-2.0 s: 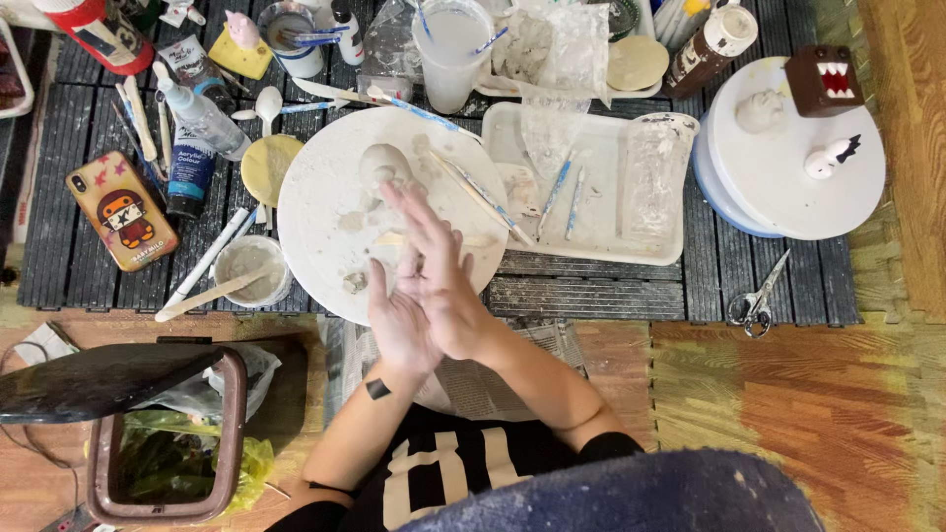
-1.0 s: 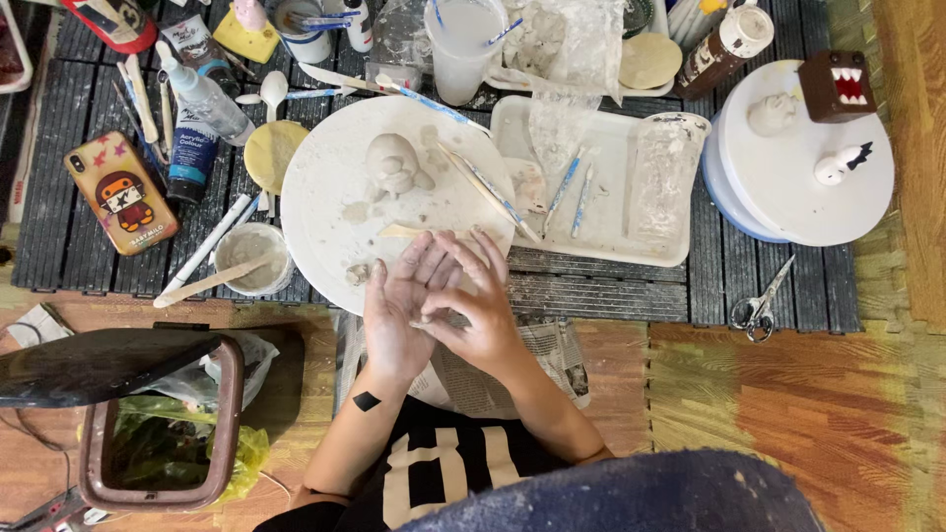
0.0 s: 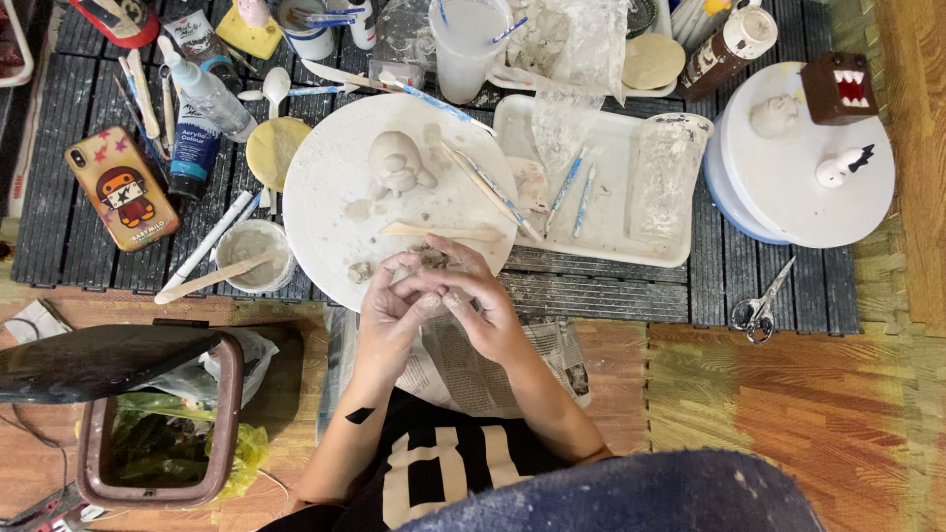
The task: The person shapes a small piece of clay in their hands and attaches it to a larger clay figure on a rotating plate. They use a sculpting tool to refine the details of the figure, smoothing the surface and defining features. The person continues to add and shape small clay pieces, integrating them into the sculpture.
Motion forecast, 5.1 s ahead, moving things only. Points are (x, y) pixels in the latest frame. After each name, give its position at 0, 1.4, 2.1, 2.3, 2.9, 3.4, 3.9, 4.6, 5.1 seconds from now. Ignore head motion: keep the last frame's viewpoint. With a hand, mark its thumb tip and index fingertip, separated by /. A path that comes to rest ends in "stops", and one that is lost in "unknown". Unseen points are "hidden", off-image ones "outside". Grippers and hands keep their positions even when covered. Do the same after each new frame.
small grey clay piece: (442, 294) (439, 298) (444, 304) (434, 298) (450, 296) (381, 287) (404, 289) stops
blue and white sculpting tool: (504, 199) (504, 199) (504, 199) (504, 199) (504, 199) (509, 194) (514, 188) (500, 225) (471, 215)
left hand: (436, 299)/(420, 256) (429, 295)/(437, 261) (436, 302)/(441, 266) (430, 292)/(441, 265) (431, 299)/(435, 264) (379, 294)/(374, 274) (406, 297)/(400, 283) stops
right hand: (442, 295)/(425, 276) (436, 302)/(442, 284) (438, 316)/(445, 295) (440, 308)/(447, 287) (449, 290)/(458, 259) (512, 219)/(516, 196) (524, 204)/(528, 189) (482, 224)/(486, 214) (459, 216)/(458, 204)

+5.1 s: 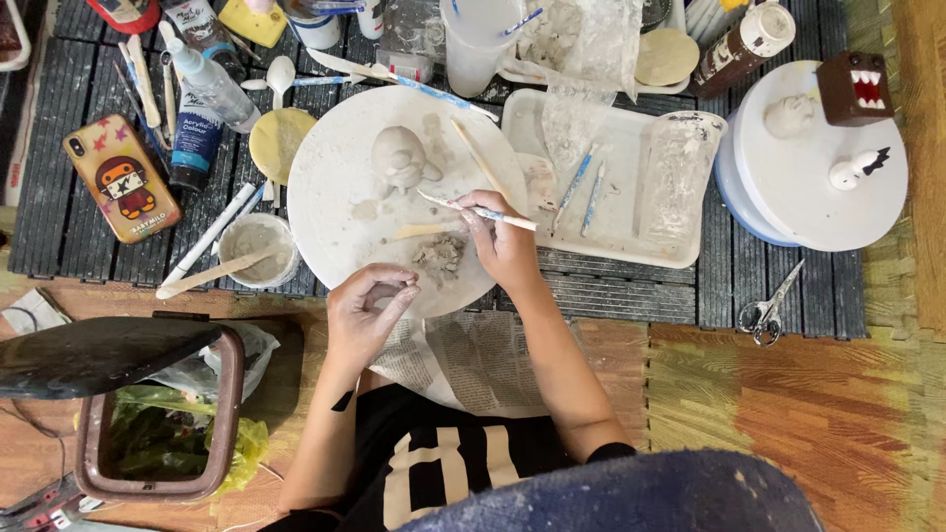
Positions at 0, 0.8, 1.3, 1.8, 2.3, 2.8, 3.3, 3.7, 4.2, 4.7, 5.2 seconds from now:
blue and white sculpting tool: (480, 211) (483, 213) (478, 210) (479, 213) (480, 212) (480, 214) (533, 213) (492, 173) stops
blue paintbrush: (522, 22) (522, 22) (522, 22) (522, 22) (522, 22) (522, 22) (522, 22) (522, 22) (522, 22) (598, 50) (493, 183)
right hand: (467, 211)/(467, 200) (471, 210)/(468, 200) (468, 209)/(465, 200) (468, 213)/(465, 202) (469, 212)/(466, 201) (472, 212)/(469, 203) (512, 201)/(510, 191) (523, 187)/(493, 160) (507, 50)/(524, 52) (655, 44)/(647, 50) (540, 182)/(553, 179)

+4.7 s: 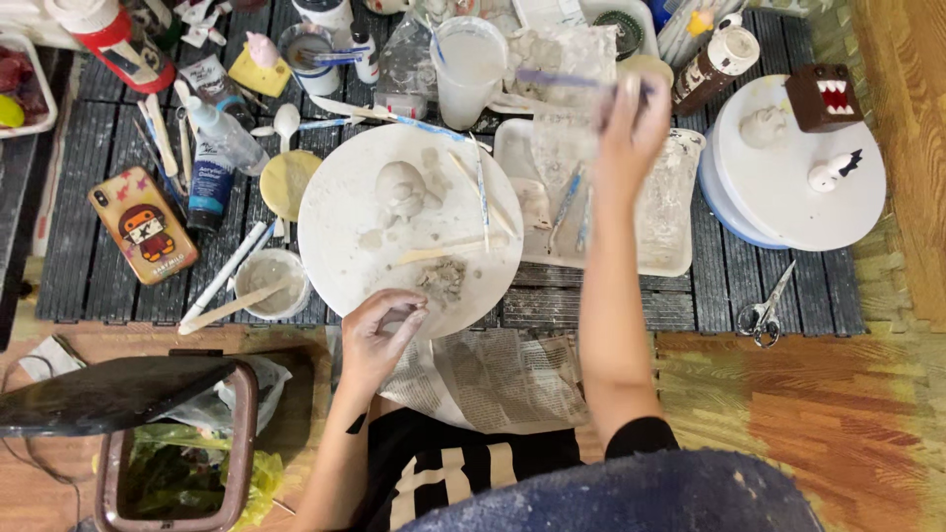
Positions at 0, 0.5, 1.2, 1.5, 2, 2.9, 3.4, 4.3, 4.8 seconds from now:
small grey clay piece: (421, 307) (418, 301) (417, 301) (419, 300) (412, 300) (389, 292) (397, 294) (410, 236) (418, 229)
blue paintbrush: (576, 81) (488, 207) (483, 206) (485, 205) (515, 235) (466, 300) (536, 241) (503, 160) (475, 138)
left hand: (422, 311)/(418, 297) (418, 310)/(418, 293) (420, 309)/(419, 293) (422, 310)/(419, 294) (414, 306)/(409, 291) (386, 304)/(379, 283) (393, 303)/(384, 283) (420, 237)/(406, 234) (422, 239)/(410, 228)
right hand: (628, 73)/(622, 79) (532, 204)/(544, 200) (527, 200)/(540, 196) (528, 200)/(541, 197) (562, 223)/(570, 214) (530, 305)/(518, 304) (575, 269)/(564, 261) (513, 222)/(499, 218) (474, 202)/(472, 188)

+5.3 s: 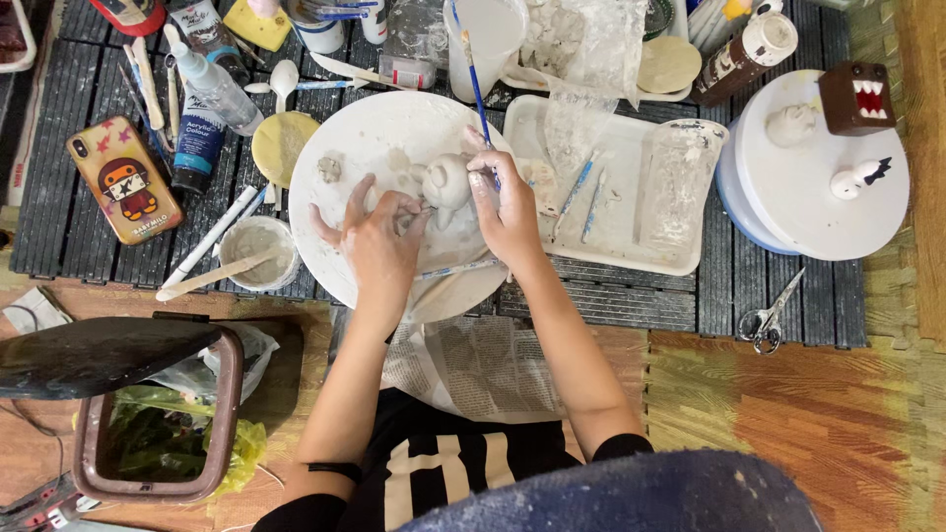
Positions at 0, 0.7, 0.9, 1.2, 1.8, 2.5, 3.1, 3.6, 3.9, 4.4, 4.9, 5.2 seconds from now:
blue paintbrush: (479, 106) (477, 107) (477, 105) (477, 105) (479, 105) (451, 100) (444, 100) (451, 100) (445, 106) (464, 116) (492, 126) (527, 216)
grey round-headed clay figure: (445, 185) (446, 184) (444, 181) (445, 183) (447, 182) (425, 170) (419, 166) stops
left hand: (426, 216)/(411, 210) (426, 219)/(406, 197) (420, 220)/(405, 198) (422, 216)/(410, 197) (420, 217)/(405, 198) (377, 233)/(358, 201) (393, 196)/(393, 146) (397, 202)/(393, 149) (393, 200)/(393, 149) (421, 216)/(399, 130) stops
right hand: (473, 175)/(475, 165) (475, 174)/(474, 167) (475, 174)/(474, 167) (476, 174)/(474, 167) (478, 172)/(477, 165) (432, 215)/(451, 165) (428, 209)/(444, 162) (431, 216)/(448, 160) (427, 208)/(445, 164) (447, 198)/(470, 176) (532, 198)/(508, 165) (568, 231)/(566, 222)

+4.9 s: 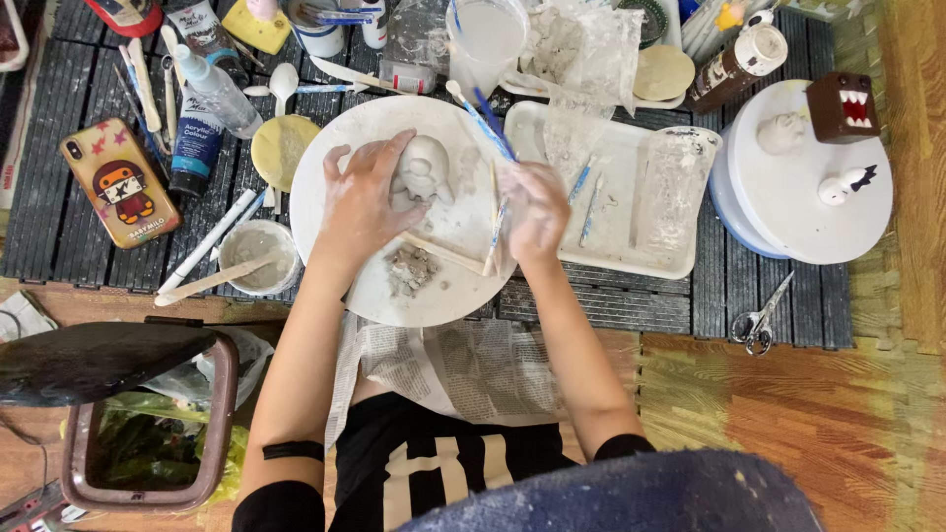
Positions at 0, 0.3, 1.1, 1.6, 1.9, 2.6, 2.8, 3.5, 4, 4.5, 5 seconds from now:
blue paintbrush: (497, 130) (528, 218) (538, 247) (513, 288) (517, 259) (485, 238) (484, 237) (453, 249) (504, 249) stops
grey round-headed clay figure: (421, 168) (419, 171) (415, 168) (415, 168) (415, 168) (416, 173) (413, 172) (404, 173) stops
left hand: (427, 210)/(410, 134) (429, 213)/(406, 132) (414, 230)/(381, 153) (413, 300)/(397, 269) (399, 232)/(372, 170) (409, 216)/(390, 146) (410, 212)/(388, 144) (404, 218)/(372, 151) (420, 209)/(377, 126) stops
right hand: (535, 200)/(511, 168) (568, 234)/(566, 225) (586, 271)/(579, 259) (561, 303)/(551, 296) (551, 279)/(550, 271) (514, 250)/(516, 243) (511, 250)/(514, 242) (469, 272)/(476, 265) (550, 269)/(544, 259) (550, 271)/(546, 261) (543, 269)/(540, 258)

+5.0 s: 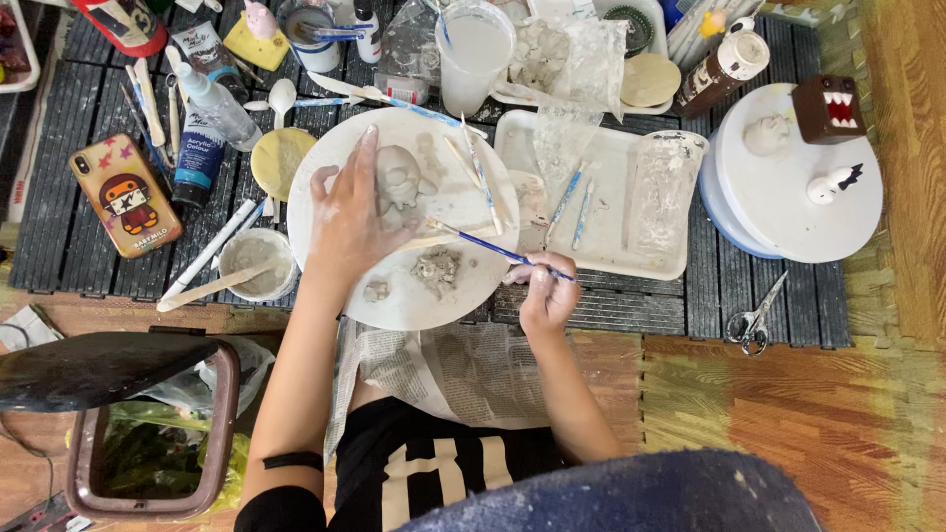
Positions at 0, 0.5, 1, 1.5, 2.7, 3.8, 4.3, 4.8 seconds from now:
blue paintbrush: (500, 251) (507, 246) (491, 173) (463, 139) (457, 140) (457, 138) (443, 127) (443, 126)
left hand: (414, 217)/(368, 132) (402, 217)/(370, 138) (399, 230)/(372, 152) (394, 236)/(390, 156) (402, 227)/(366, 142) (391, 220)/(360, 150) (396, 215)/(366, 140) (399, 222)/(365, 139)
right hand: (538, 268)/(536, 258) (528, 263)/(541, 255) (473, 227)/(457, 221) (434, 211)/(432, 179) (421, 211)/(431, 181) (417, 220)/(425, 158) (414, 207)/(413, 150) (413, 205)/(414, 147)

